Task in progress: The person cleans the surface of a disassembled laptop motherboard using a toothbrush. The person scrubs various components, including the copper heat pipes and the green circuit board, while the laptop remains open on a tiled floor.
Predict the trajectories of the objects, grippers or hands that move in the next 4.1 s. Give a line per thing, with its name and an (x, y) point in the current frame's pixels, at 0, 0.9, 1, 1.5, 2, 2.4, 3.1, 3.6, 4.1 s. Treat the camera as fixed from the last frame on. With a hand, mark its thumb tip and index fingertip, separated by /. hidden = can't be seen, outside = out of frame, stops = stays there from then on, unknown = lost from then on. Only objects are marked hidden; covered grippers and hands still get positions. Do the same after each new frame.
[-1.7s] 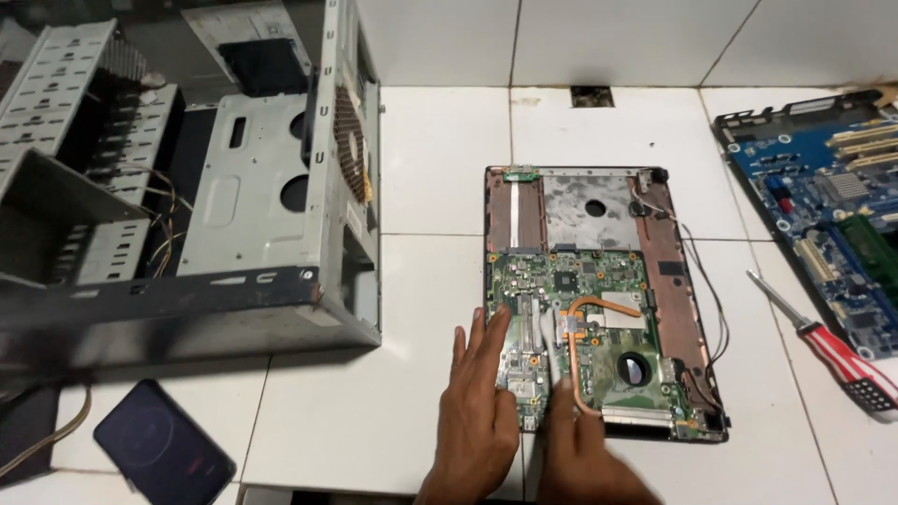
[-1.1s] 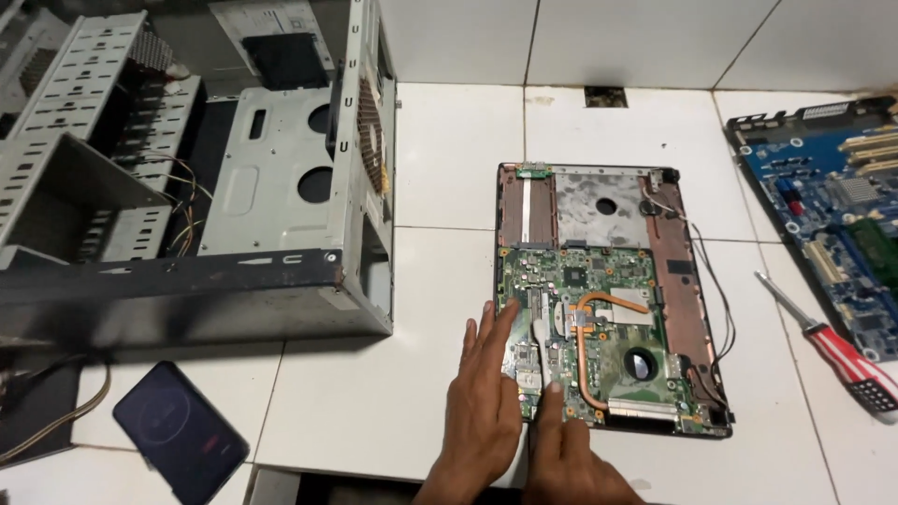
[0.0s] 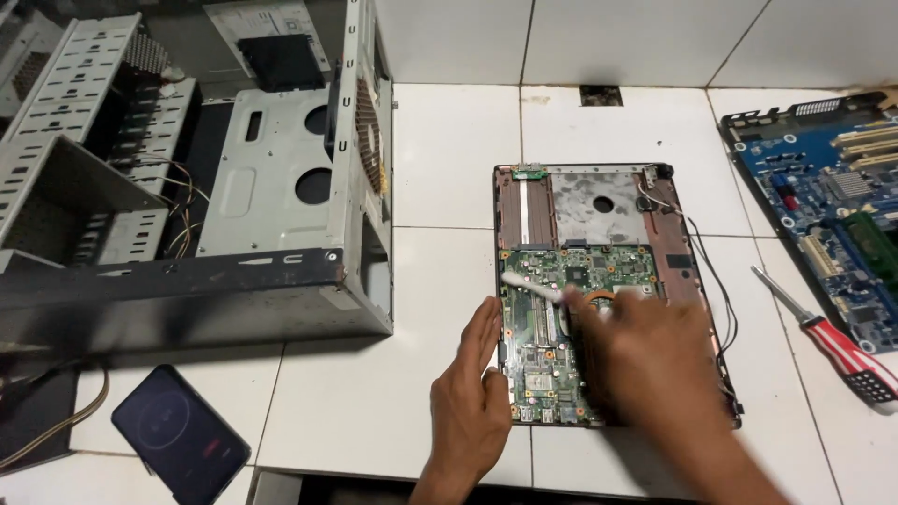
white and purple toothbrush: (550, 293) (624, 256) (628, 269) (648, 296) (663, 296) (683, 318) (680, 329) (681, 304) (691, 258)
left hand: (490, 378)/(492, 301) (504, 370)/(501, 303) (503, 372)/(501, 306) (502, 370)/(503, 306) stops
right hand: (603, 346)/(571, 294) (665, 285)/(642, 258) (679, 301)/(655, 272) (709, 322)/(691, 288) (726, 323)/(700, 284) (756, 355)/(722, 310) (690, 376)/(690, 341) (701, 356)/(694, 309) (724, 308)/(702, 270)

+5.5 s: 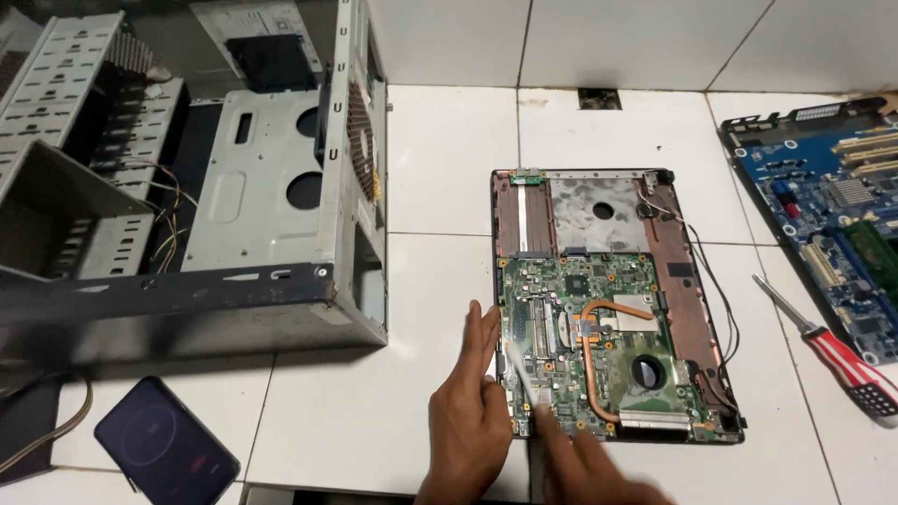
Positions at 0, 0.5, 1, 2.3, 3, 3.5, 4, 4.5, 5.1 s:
white and purple toothbrush: (526, 389) (541, 435) (552, 469) (560, 424) (562, 421) (564, 419) (583, 380) (579, 410) (562, 347)
left hand: (484, 388)/(471, 302) (484, 388)/(477, 303) (489, 384)/(486, 307) (485, 384)/(492, 310) (488, 382)/(500, 312) (487, 386)/(497, 315) (485, 387)/(495, 315) (487, 386)/(498, 312) (483, 384)/(492, 316)

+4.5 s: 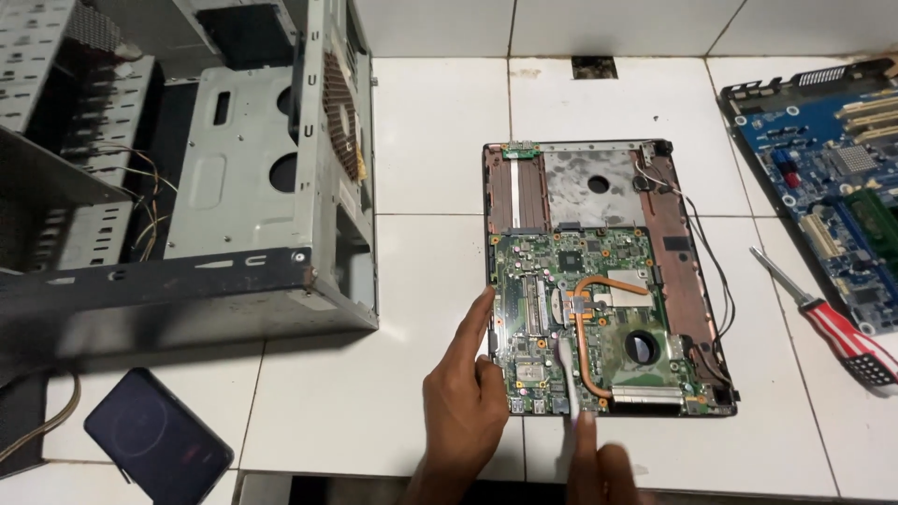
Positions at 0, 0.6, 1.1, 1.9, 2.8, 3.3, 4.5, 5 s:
white and purple toothbrush: (571, 390) (553, 327) (572, 280) (547, 261) (631, 325) (601, 284) (726, 373) (712, 400)
right hand: (566, 439)/(585, 414) (548, 396)/(564, 338) (645, 343)/(591, 282) (615, 290)/(566, 256) (700, 355)/(655, 326) (660, 308)/(625, 281) (796, 431)/(749, 376) unknown

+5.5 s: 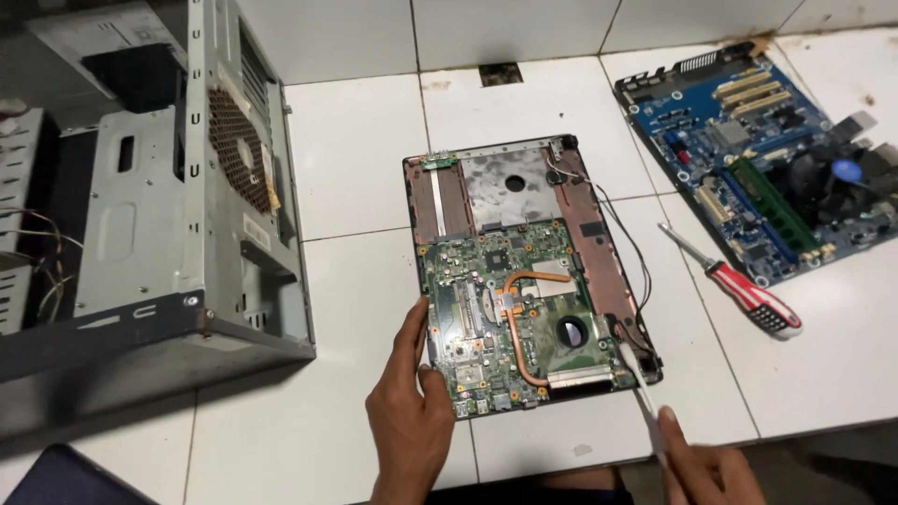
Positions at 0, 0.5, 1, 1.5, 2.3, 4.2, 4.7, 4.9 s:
white and purple toothbrush: (644, 393) (674, 348) (595, 333) (580, 314) (571, 372) (526, 406) (515, 411) (511, 413)
right hand: (666, 467)/(657, 409) (739, 379)/(695, 341) (643, 342)/(634, 334) (617, 337)/(608, 323) (601, 432)/(590, 407) (584, 414)/(550, 406) unknown

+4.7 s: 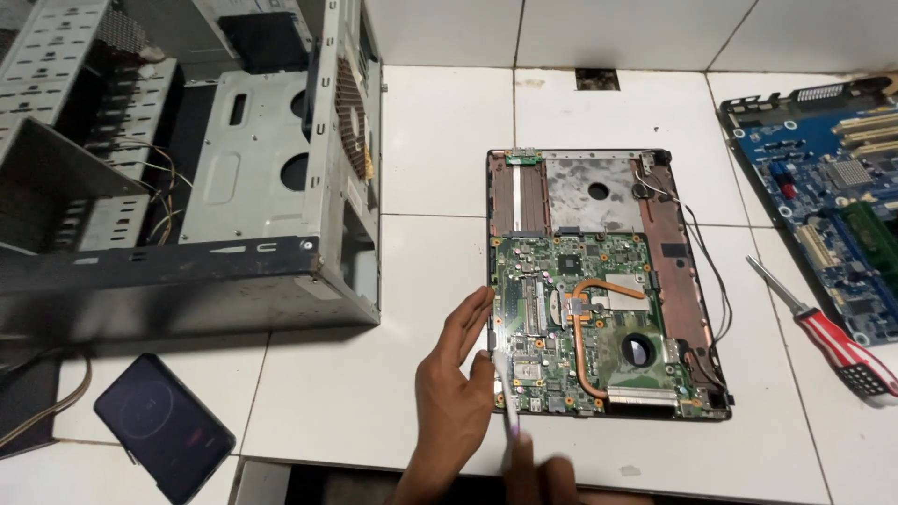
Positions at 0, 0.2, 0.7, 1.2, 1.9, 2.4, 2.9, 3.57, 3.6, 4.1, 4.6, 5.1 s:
white and purple toothbrush: (563, 415) (559, 416) (546, 418) (568, 378) (585, 393) (538, 378) (545, 363) (511, 347) (513, 348) (541, 421) (582, 461) (667, 449)
opened laptop base with green motherboard: (605, 279) (602, 281) (599, 279) (598, 279) (596, 280) (594, 278) (611, 285) (611, 283) (613, 284) (616, 288) (623, 290) (630, 289)
left hand: (476, 365)/(487, 295) (476, 367)/(487, 296) (474, 364)/(483, 294) (475, 359)/(473, 293) (475, 359)/(477, 296) (469, 354)/(478, 292) (510, 370)/(501, 297) (503, 371)/(499, 295) (503, 369)/(498, 294) (499, 359)/(508, 302) (533, 369)/(532, 316) (557, 393)/(551, 334)

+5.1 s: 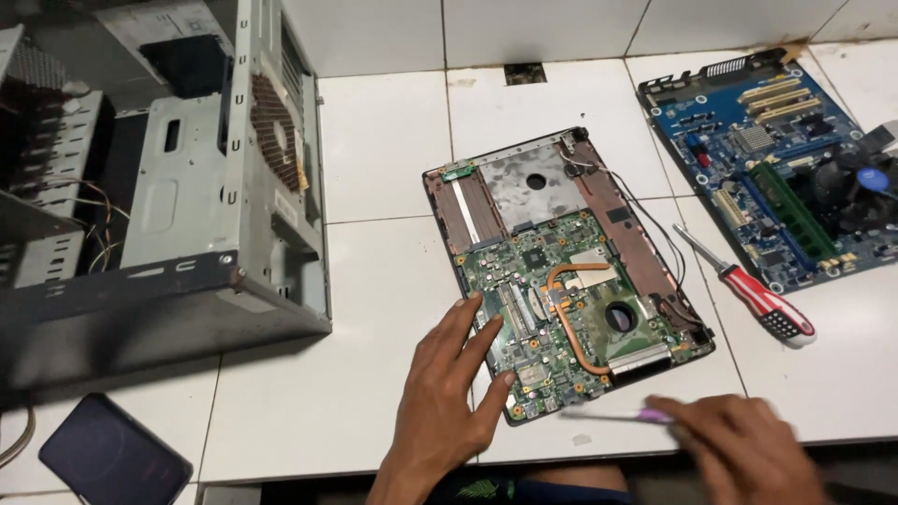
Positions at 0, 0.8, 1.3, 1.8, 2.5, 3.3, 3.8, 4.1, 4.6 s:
white and purple toothbrush: (624, 415) (701, 372) (719, 370) (664, 331) (662, 290) (632, 274) (625, 256) (604, 230) (574, 232)
opened laptop base with green motherboard: (565, 267) (567, 242) (566, 239) (566, 239) (565, 244) (561, 241) (563, 245) (560, 246) (554, 243)
left hand: (510, 373)/(498, 318) (473, 331)/(492, 279) (472, 330)/(490, 277) (473, 329)/(491, 275) (475, 332)/(490, 276) stops
right hand: (680, 439)/(654, 400) (744, 391)/(741, 368) (770, 387)/(753, 365) (732, 412)/(687, 347) (715, 361)/(687, 299) (652, 331)/(643, 284) (648, 312)/(638, 270) (618, 285)/(609, 242) (587, 282)/(577, 249)

